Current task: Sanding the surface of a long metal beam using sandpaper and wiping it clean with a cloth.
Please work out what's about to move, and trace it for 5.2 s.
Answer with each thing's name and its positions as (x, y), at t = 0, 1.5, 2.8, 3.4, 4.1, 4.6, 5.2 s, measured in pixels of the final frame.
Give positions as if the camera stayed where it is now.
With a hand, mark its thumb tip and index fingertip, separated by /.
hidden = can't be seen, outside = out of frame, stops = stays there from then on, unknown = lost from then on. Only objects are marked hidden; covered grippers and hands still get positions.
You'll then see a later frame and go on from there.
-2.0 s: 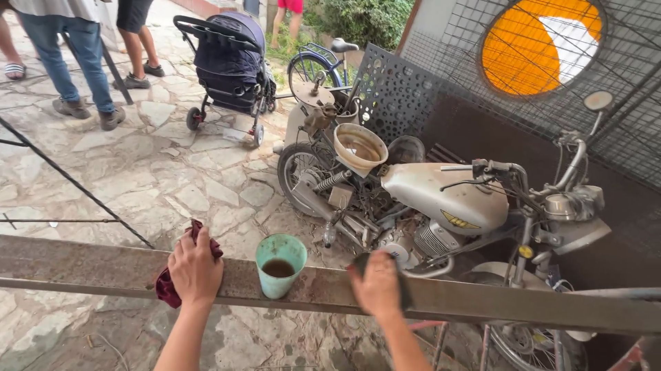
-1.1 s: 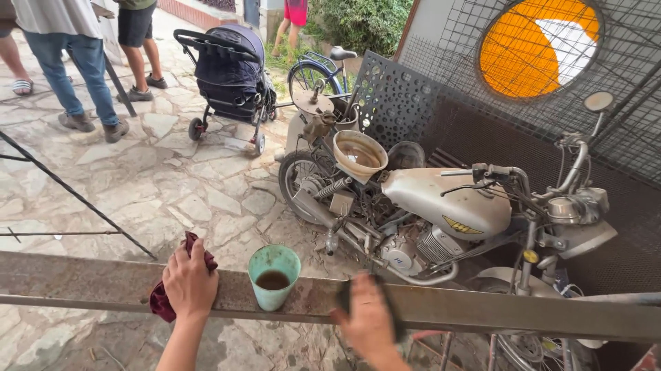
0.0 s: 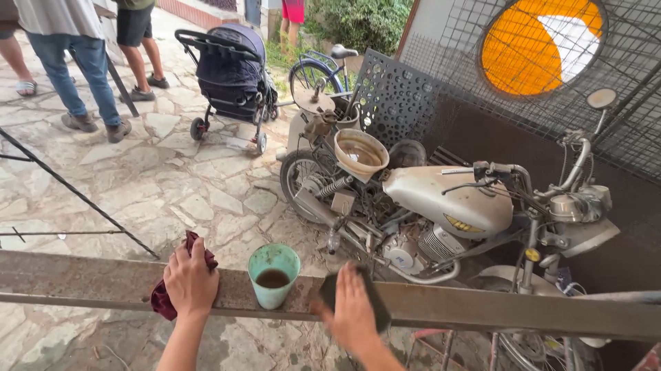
dark sandpaper sheet: (355, 300) (341, 302) (425, 296) (391, 298) (442, 315) (425, 305) (427, 312)
right hand: (321, 297)/(348, 266) (313, 313)/(336, 269) (382, 297)/(414, 268) (358, 298)/(388, 270) (401, 312)/(426, 285) (409, 315)/(405, 279) (388, 303)/(425, 283)

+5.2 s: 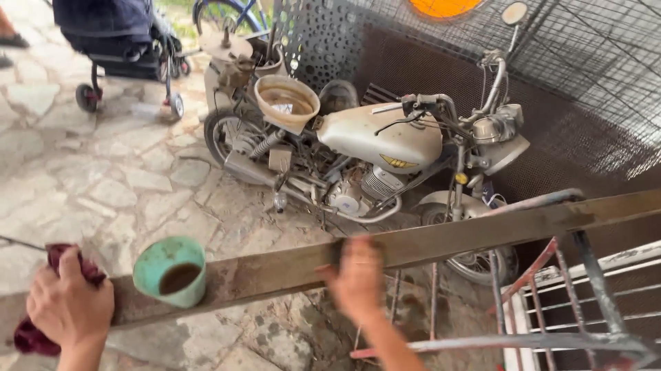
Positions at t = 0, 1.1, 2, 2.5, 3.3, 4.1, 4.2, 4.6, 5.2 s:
dark sandpaper sheet: (357, 260) (386, 234) (311, 249) (273, 263) (279, 253) (262, 262) (250, 284) (284, 260) (286, 283)
maroon cloth: (58, 299) (54, 292) (43, 305) (51, 300) (52, 302) (53, 297) (60, 298) (53, 301) (54, 303)
left hand: (91, 275)/(72, 249) (89, 272)/(71, 245) (86, 276)/(59, 252) (83, 271)/(58, 252) (87, 274)/(57, 252) (92, 275)/(64, 249) (90, 276)/(64, 248) (93, 278)/(66, 253) (95, 281)/(62, 253)
right hand: (317, 260)/(353, 231) (353, 224)/(377, 215) (270, 262)/(298, 224) (237, 300)/(258, 241) (250, 262)/(267, 234) (218, 280)/(251, 237) (206, 301)/(230, 252) (241, 274)/(270, 235) (237, 307)/(266, 251)

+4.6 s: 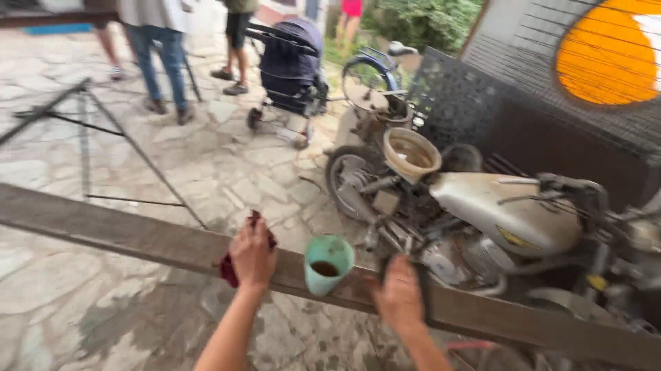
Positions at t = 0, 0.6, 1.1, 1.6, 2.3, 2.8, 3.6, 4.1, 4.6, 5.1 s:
dark sandpaper sheet: (405, 286) (408, 305) (412, 292) (399, 302) (392, 290) (406, 296) (413, 296) (401, 286) (408, 307) (433, 297)
right hand: (367, 284)/(397, 261) (365, 308)/(394, 272) (368, 290)/(401, 262) (358, 301)/(390, 267) (350, 302)/(385, 263) (360, 310)/(393, 268) (376, 284)/(406, 258) (371, 272)/(400, 253) (375, 294)/(406, 267) (398, 278)/(430, 262)

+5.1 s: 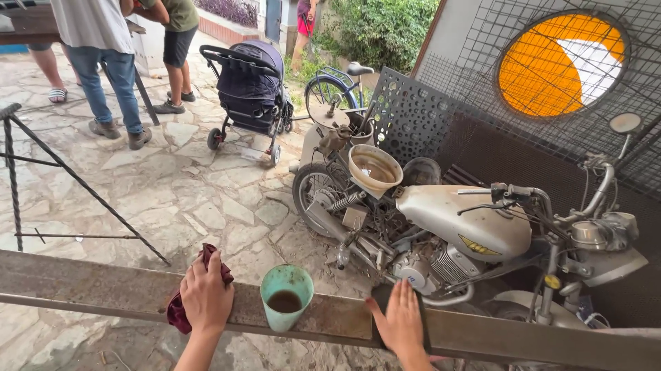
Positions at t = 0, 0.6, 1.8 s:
dark sandpaper sheet: (400, 317) (376, 324) (503, 338)
right hand: (363, 300)/(395, 280) (342, 319)/(375, 285) (478, 303)/(514, 307)

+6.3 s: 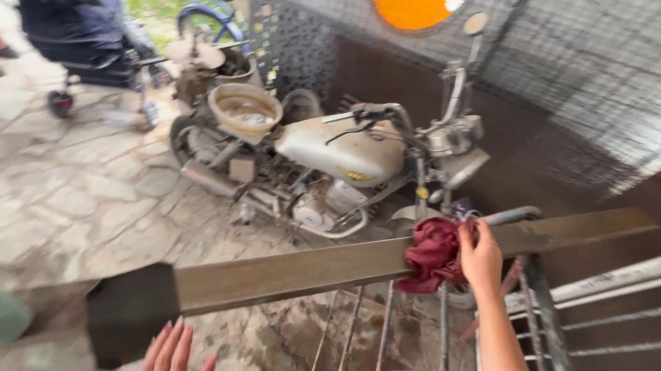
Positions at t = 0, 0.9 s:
dark sandpaper sheet: (133, 312) (81, 368)
maroon cloth: (436, 255) (340, 275)
left hand: (214, 349)/(188, 328) outside
right hand: (467, 231)/(479, 219) (292, 262)/(317, 236)

